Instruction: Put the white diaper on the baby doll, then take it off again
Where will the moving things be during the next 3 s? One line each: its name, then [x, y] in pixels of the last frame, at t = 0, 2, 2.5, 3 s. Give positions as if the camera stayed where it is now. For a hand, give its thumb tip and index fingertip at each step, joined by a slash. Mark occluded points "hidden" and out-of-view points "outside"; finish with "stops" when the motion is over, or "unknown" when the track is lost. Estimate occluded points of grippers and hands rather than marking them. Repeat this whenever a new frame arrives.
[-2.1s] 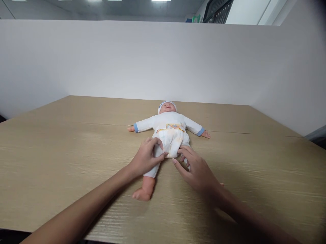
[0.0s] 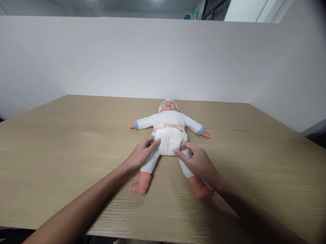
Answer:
baby doll in white outfit: [170, 124] outside outside outside
white diaper: [170, 140] outside outside outside
right hand: [175, 149]/[177, 152] [241, 198]/[219, 166] outside outside

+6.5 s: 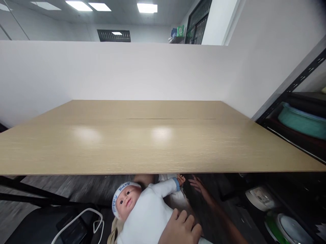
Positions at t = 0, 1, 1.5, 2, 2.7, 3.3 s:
baby doll in white outfit: [150, 220] [145, 231] [178, 201] [178, 186] [163, 132] [159, 117]
right hand: [191, 175]/[187, 176] [165, 211]/[152, 198] [191, 168]/[187, 161] [202, 167]/[203, 161] [181, 132]/[183, 130] [178, 119]/[179, 116]

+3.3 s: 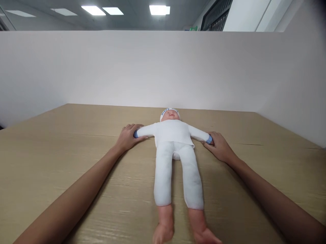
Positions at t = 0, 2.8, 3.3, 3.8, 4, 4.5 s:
baby doll in white outfit: [174, 141] [179, 147] [179, 147] [179, 147] [179, 147] [178, 144]

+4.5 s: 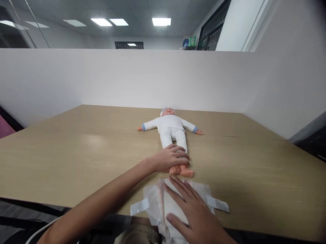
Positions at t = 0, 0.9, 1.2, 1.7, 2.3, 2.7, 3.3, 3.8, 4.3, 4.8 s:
baby doll in white outfit: [171, 129] [173, 115] [172, 117] [169, 120] [168, 126] stops
white diaper: [172, 210] [171, 169] [170, 158] [170, 157] [170, 157] [170, 157] [170, 157] [171, 157] [170, 146] [168, 133]
left hand: [180, 167]/[186, 166] [183, 115]/[184, 109] [183, 118]/[185, 111] [179, 141]/[183, 129] [149, 160]/[163, 151] [150, 156]/[163, 151] [150, 157]/[163, 152] [161, 163]/[162, 155] [163, 140]/[162, 142] [162, 119]/[161, 122]

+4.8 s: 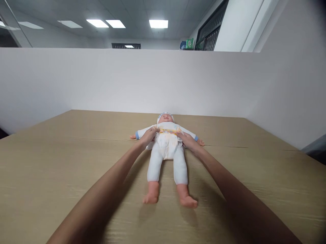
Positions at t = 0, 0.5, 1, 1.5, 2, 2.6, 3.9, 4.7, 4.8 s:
baby doll in white outfit: [167, 130] [167, 143] [167, 147] stops
white diaper: [167, 144] [167, 162] [172, 163] [168, 170] [167, 171] [166, 163] [167, 169] [168, 167] [167, 166]
left hand: [161, 130]/[160, 132] [156, 143]/[154, 146] [176, 145]/[175, 144] [186, 159]/[182, 148] [184, 160]/[180, 147] [143, 160]/[146, 152] [159, 145]/[158, 152] [157, 157]/[158, 148] [155, 155]/[158, 148]

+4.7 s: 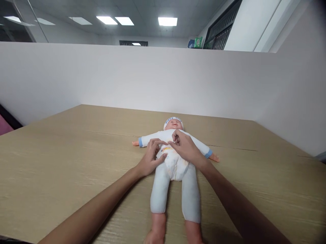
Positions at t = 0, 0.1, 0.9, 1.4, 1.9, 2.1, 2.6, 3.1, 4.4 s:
left hand: [166, 153]/[167, 145] [165, 151]/[167, 145] [173, 179]/[162, 179] [170, 178]/[163, 180] [168, 178]/[165, 175] [167, 177]/[160, 169] [174, 179]/[169, 175] [169, 168]/[166, 170] [154, 142]/[151, 135]
right hand: [173, 142]/[175, 142] [177, 143]/[178, 144] [180, 178]/[187, 186] [182, 185]/[178, 183] [181, 180]/[183, 180] [182, 178]/[186, 175] [182, 176]/[182, 177] [186, 170]/[186, 173] [193, 148]/[195, 138]

